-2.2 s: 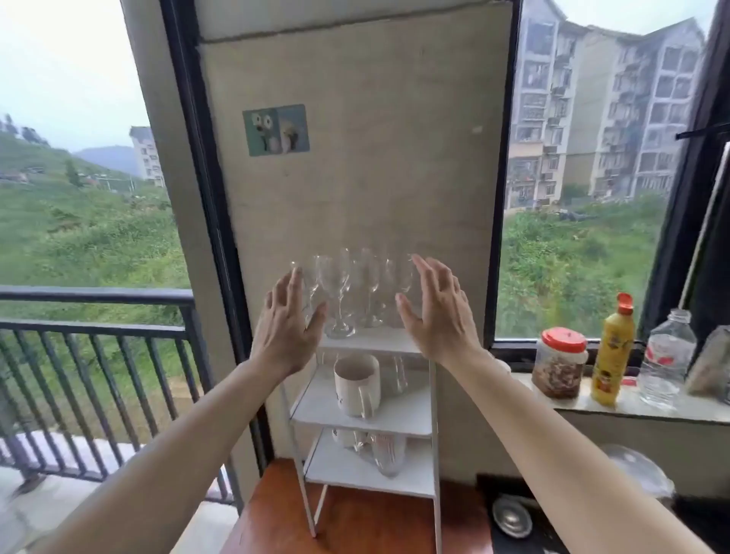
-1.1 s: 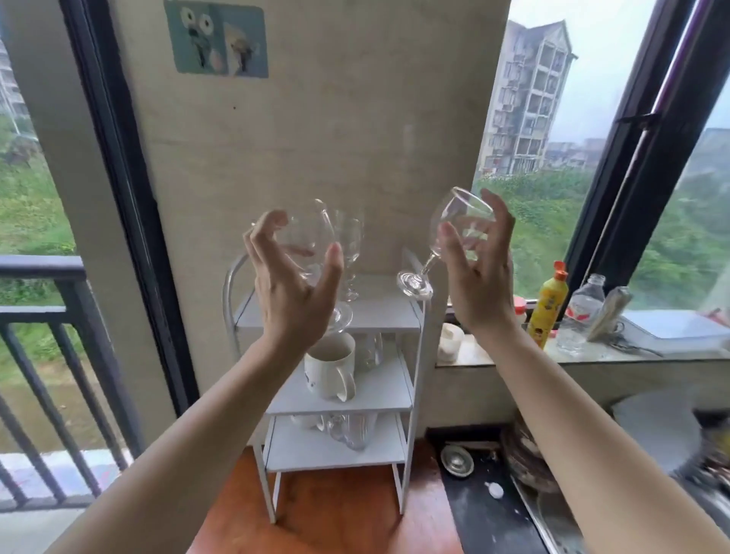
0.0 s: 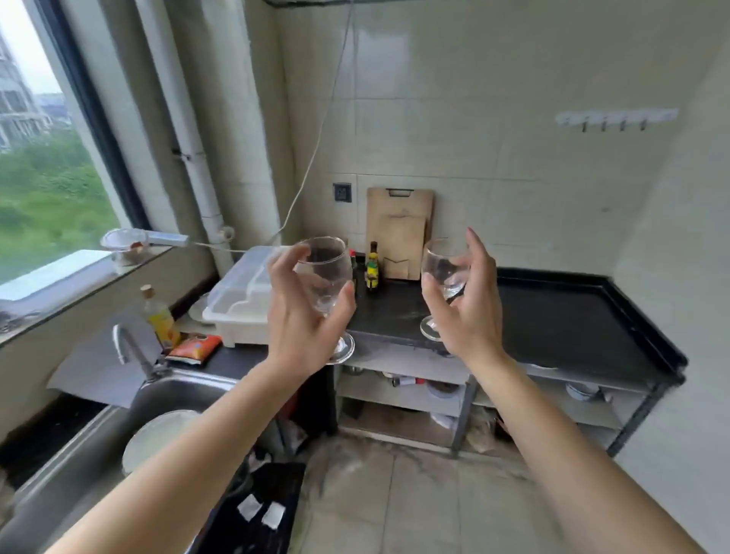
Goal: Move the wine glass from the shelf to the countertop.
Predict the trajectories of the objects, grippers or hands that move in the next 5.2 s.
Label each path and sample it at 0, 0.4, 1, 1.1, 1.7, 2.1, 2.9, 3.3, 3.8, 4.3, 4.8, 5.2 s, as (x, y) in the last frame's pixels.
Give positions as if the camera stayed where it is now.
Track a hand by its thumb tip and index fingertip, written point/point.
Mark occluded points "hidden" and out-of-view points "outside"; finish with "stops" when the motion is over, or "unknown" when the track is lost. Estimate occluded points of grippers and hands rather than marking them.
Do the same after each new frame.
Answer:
large clear wine glass: (326, 286) (452, 244) (546, 199) (558, 204) (590, 226) (583, 253) (590, 253) (596, 232) hidden hidden hidden hidden
small clear wine glass: (444, 279) (531, 259) (614, 217) (624, 221) (630, 236) (606, 268) (605, 264) (612, 234) hidden hidden hidden hidden
left hand: (347, 284)/(308, 249) (465, 250)/(440, 215) (555, 209)/(547, 186) (567, 213)/(559, 193) (591, 237)/(577, 223) (583, 264)/(576, 250) (586, 268)/(579, 249) (567, 200)/(563, 193) (487, 189)/(470, 176) (386, 250)/(354, 232) (113, 499)/outside unknown
right hand: (426, 274)/(466, 230) (518, 258)/(551, 234) (605, 217)/(632, 206) (615, 221)/(641, 211) (619, 240)/(633, 232) (600, 272)/(609, 265) (600, 273)/(616, 260) (601, 205)/(608, 194) (513, 180)/(511, 165) (388, 228)/(374, 194) (159, 385)/(102, 317) outside

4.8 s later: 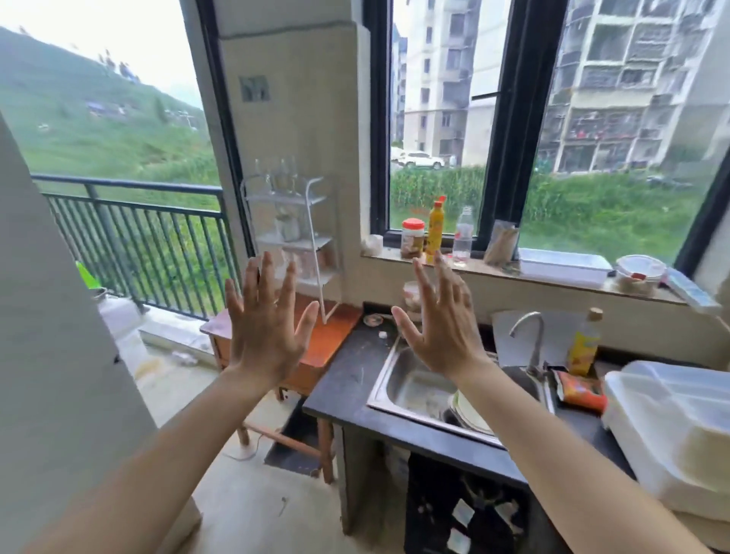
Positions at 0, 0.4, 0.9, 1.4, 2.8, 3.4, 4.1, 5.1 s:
small clear wine glass: hidden (268, 176) (268, 176) (268, 176) (312, 151) (507, 254) hidden hidden
small clear wine glass: hidden (297, 177) (297, 177) (297, 177) (357, 152) (617, 342) hidden hidden
left hand: (314, 304)/(291, 264) (278, 254)/(261, 232) (259, 192)/(244, 174) (265, 169)/(251, 153) (307, 148)/(298, 135) (501, 262)/(508, 225) unknown
right hand: (396, 310)/(418, 260) (337, 262)/(350, 230) (300, 196)/(312, 170) (286, 164)/(299, 140) (339, 148)/(359, 131) (590, 316)/(700, 300) unknown

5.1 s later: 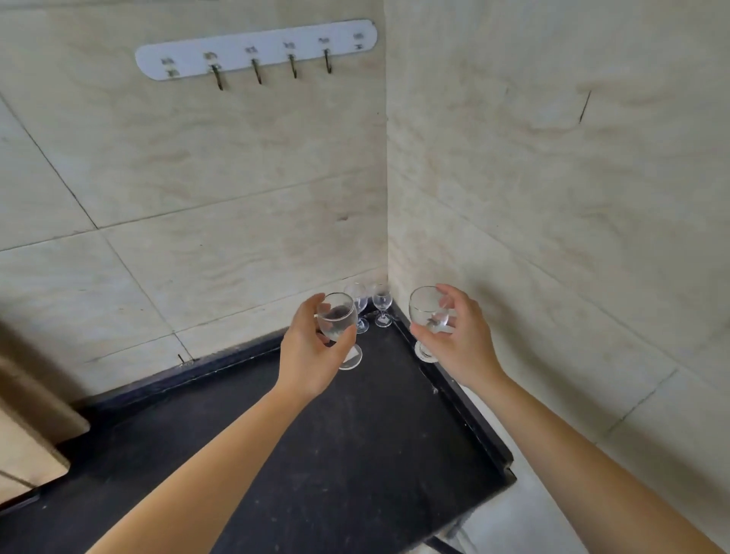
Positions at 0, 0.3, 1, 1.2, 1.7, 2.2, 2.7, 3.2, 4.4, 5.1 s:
small clear wine glass: (339, 323) (354, 317) (364, 320) stops
small clear wine glass: (430, 318) (410, 315) (392, 313) stops
left hand: (356, 324)/(326, 294) (366, 320)/(353, 302) (371, 323)/(363, 305) (373, 323)/(360, 307) (325, 267)/(305, 250) (91, 397)/(2, 371) unknown
right hand: (412, 327)/(433, 286) (397, 320)/(414, 295) (385, 318)/(393, 302) (385, 318)/(398, 298) (373, 261)/(383, 242) (217, 321)/(218, 263) unknown

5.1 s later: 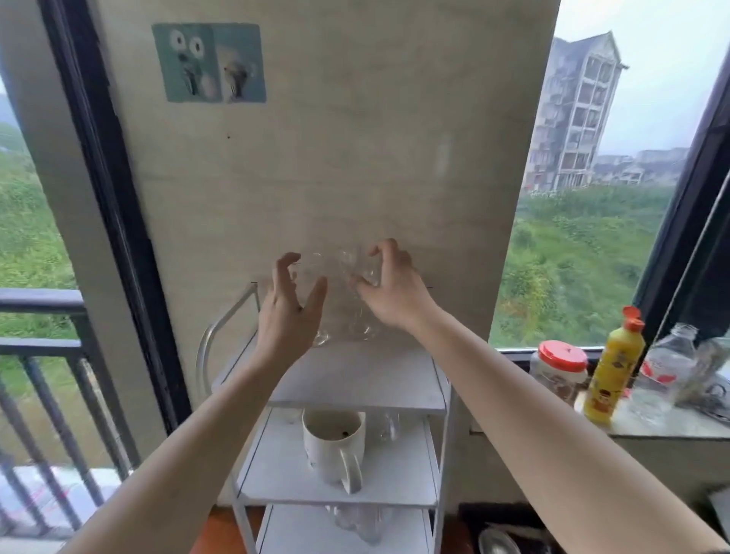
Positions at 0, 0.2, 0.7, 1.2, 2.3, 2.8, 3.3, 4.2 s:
slender clear wine glass: (311, 290) (307, 277) (664, 213) hidden hidden hidden hidden hidden
medium clear wine glass: (362, 284) (372, 275) outside hidden hidden hidden hidden hidden
left hand: (323, 279)/(302, 258) (321, 266)/(295, 245) outside/(687, 162) unknown
right hand: (350, 276)/(370, 256) (359, 268)/(381, 252) outside unknown

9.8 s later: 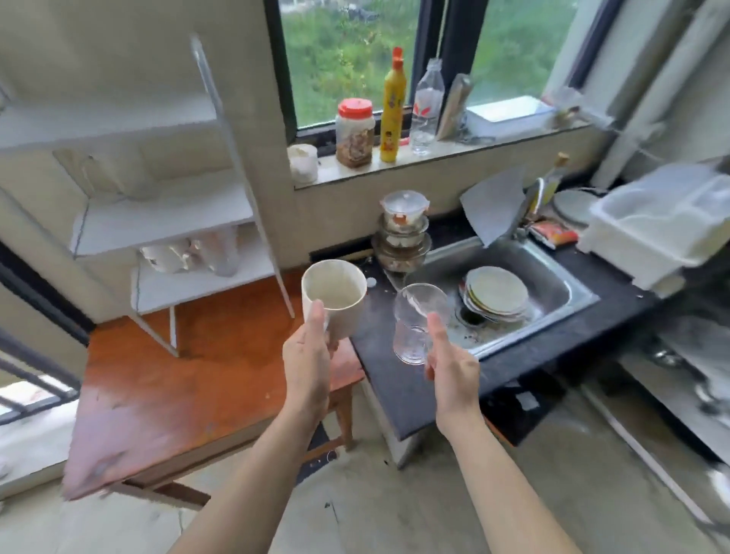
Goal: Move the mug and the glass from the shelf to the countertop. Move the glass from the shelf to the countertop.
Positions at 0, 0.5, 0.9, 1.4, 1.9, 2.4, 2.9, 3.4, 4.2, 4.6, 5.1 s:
white ceramic mug: (334, 297) outside outside outside outside outside outside outside outside hidden hidden
clear glass mug: (419, 321) outside outside outside outside outside outside outside outside hidden hidden
left hand: (319, 302)/(347, 326) outside outside outside outside outside outside outside outside outside outside
right hand: (431, 314)/(440, 363) outside outside outside outside outside outside outside outside outside outside

